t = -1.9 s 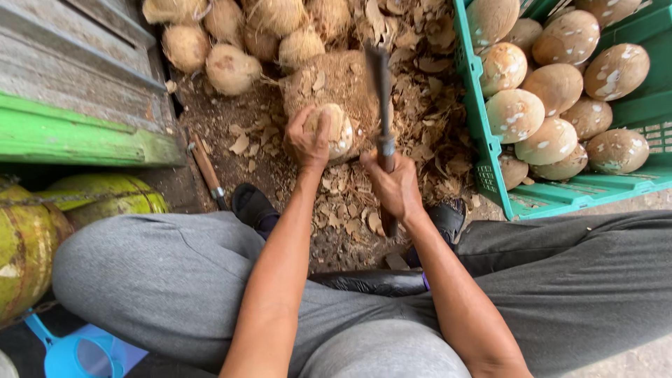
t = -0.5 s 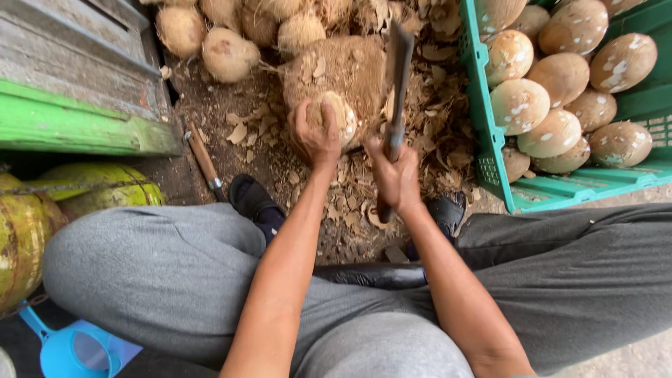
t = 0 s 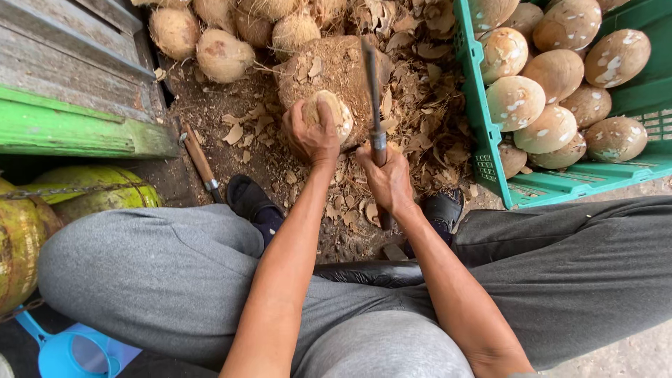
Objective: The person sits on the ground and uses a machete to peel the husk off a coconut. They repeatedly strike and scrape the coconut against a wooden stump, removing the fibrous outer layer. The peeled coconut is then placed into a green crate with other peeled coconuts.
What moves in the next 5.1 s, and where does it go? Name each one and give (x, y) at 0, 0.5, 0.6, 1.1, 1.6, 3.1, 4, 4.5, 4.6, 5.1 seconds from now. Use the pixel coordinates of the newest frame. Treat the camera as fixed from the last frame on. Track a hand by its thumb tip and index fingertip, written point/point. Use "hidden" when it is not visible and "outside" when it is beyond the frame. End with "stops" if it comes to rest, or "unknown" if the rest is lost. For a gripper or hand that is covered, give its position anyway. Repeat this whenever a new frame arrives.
partly shelled coconut: (326, 119) (323, 124) (323, 120) (329, 122) (331, 129) (319, 130) (317, 133) (308, 135) (312, 133) (319, 126)
machete with dark wooden handle: (378, 138) (391, 140) (391, 131) (373, 145) (391, 147) (369, 158) (381, 142) (381, 151) (381, 145) (375, 144)
left hand: (323, 103)/(309, 104) (293, 95)/(301, 117) (299, 100)/(303, 106) (312, 97)/(308, 105) (327, 98)/(319, 108) (306, 101)/(307, 105) (300, 111)/(300, 115) (292, 112)/(292, 121) (288, 113)/(290, 119) (307, 92)/(306, 112)
right hand: (363, 156)/(373, 171) (373, 151)/(384, 164) (374, 151)/(386, 167) (359, 152)/(369, 171) (374, 164)/(385, 176) (351, 172)/(364, 181) (363, 161)/(373, 176) (367, 163)/(385, 174) (371, 159)/(380, 167) (357, 152)/(372, 174)

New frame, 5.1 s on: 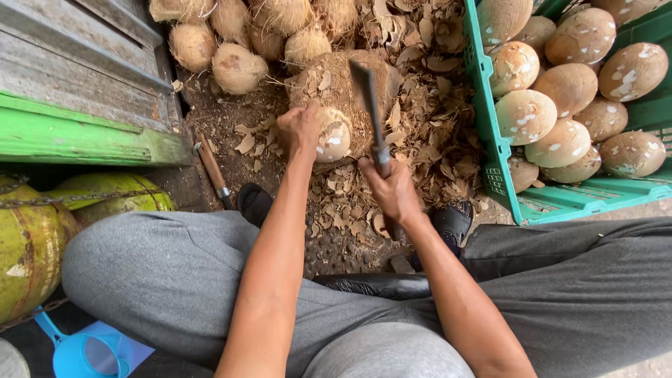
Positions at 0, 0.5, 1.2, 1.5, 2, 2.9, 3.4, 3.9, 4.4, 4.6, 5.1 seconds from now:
partly shelled coconut: (326, 134) (325, 132) (323, 133) (323, 138) (320, 132) (316, 141) (313, 142) (315, 154) (317, 147) (317, 142) (320, 136)
machete with dark wooden handle: (380, 152) (368, 157) (378, 156) (382, 151) (364, 160) (376, 152) (371, 150) (375, 163) (360, 157) stops
left hand: (314, 102)/(313, 121) (314, 98)/(314, 113) (308, 104)/(312, 122) (307, 108)/(311, 126) (303, 109)/(307, 118) (290, 121)/(295, 128) (280, 122)/(286, 120) (292, 126)/(300, 133) (302, 115)/(299, 132) (294, 114)/(297, 129) (303, 110)/(305, 127)
right hand: (362, 160)/(377, 181) (358, 170)/(365, 181) (358, 160)/(370, 179) (358, 166)/(370, 187) (354, 181)/(361, 195) (358, 165)/(364, 184) (354, 165)/(360, 178) (367, 174)/(377, 188) (350, 176)/(357, 184) (351, 168)/(361, 180) (354, 167)/(352, 177)

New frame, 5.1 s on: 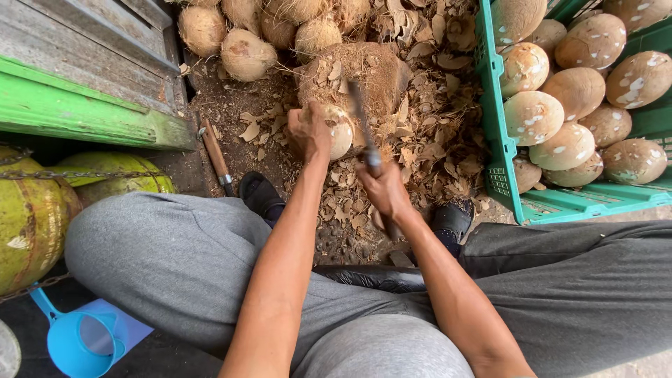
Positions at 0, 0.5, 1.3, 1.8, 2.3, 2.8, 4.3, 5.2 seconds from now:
machete with dark wooden handle: (373, 156) (377, 159) (376, 155) (389, 138) (384, 162) (371, 163) (375, 155) (373, 153)
right hand: (361, 165)/(359, 175) (362, 160)/(362, 159) (363, 165)/(371, 177) (367, 162)/(375, 181) (364, 163)/(372, 180) (360, 175)/(368, 188) (364, 166)/(373, 181) (357, 161)/(369, 173)

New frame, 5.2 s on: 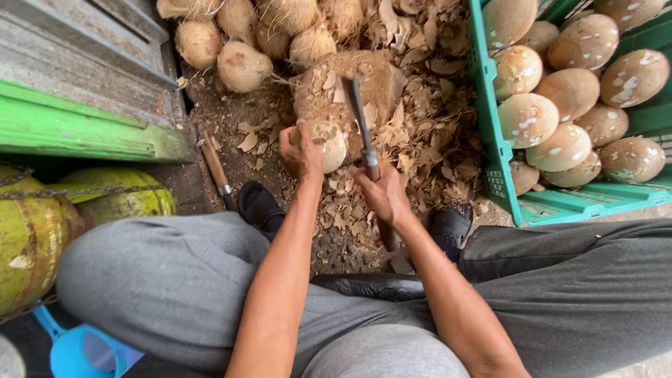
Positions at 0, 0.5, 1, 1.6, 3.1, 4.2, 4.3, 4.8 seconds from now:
left hand: (301, 117)/(303, 132) (297, 121)/(300, 129) (301, 119)/(301, 132) (302, 108)/(303, 130) (309, 116)/(298, 126) (305, 114)/(305, 122) (305, 111)/(306, 116) (306, 109)/(302, 112)
right hand: (355, 166)/(367, 179) (358, 173)/(366, 185) (358, 181)/(366, 186) (361, 180)/(364, 173) (357, 181)/(370, 193) (357, 164)/(361, 179) (354, 177)/(363, 185) (361, 168)/(369, 175)

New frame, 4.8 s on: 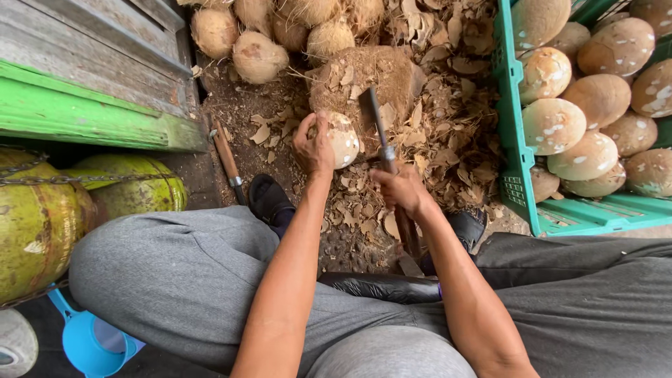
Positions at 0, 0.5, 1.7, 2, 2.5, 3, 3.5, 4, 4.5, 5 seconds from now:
machete with dark wooden handle: (387, 156) (374, 166) (385, 173) (376, 169) (372, 170) (386, 167) (387, 161) (375, 167) (379, 176) (377, 180)
left hand: (318, 113)/(313, 116) (316, 115)/(313, 119) (311, 117)/(320, 135) (329, 112)/(318, 129) (321, 117)/(316, 135) (316, 118)/(314, 138) (321, 111)/(328, 131) (322, 115)/(328, 127) (317, 114)/(324, 133) (312, 119)/(319, 136)
right hand: (371, 173)/(379, 181) (366, 185)/(376, 196) (369, 184)/(375, 197) (374, 183)/(377, 189) (363, 186)/(372, 200) (381, 182)/(389, 188) (372, 168)/(379, 181) (361, 171)/(374, 186) (361, 173)/(365, 167) (366, 185)/(371, 195)

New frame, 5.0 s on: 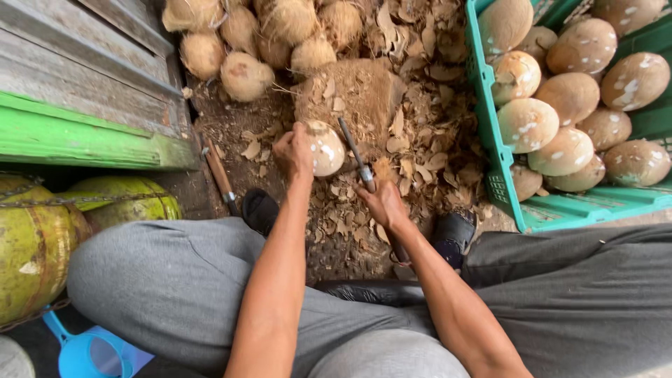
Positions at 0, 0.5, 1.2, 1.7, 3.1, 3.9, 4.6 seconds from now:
machete with dark wooden handle: (366, 176) (374, 159) (357, 181) (391, 155) (361, 157) (365, 161) (368, 166)
left hand: (299, 120)/(307, 136) (299, 120)/(304, 139) (293, 115)/(303, 137) (318, 129)/(304, 125) (307, 108)/(312, 120) (304, 111)/(309, 132) (301, 122)/(307, 129)
right hand: (356, 182)/(361, 192) (357, 166)/(370, 183) (346, 191)/(350, 197) (379, 167)/(382, 176) (355, 163)/(360, 180) (350, 173)/(353, 187) (359, 181)/(365, 187)

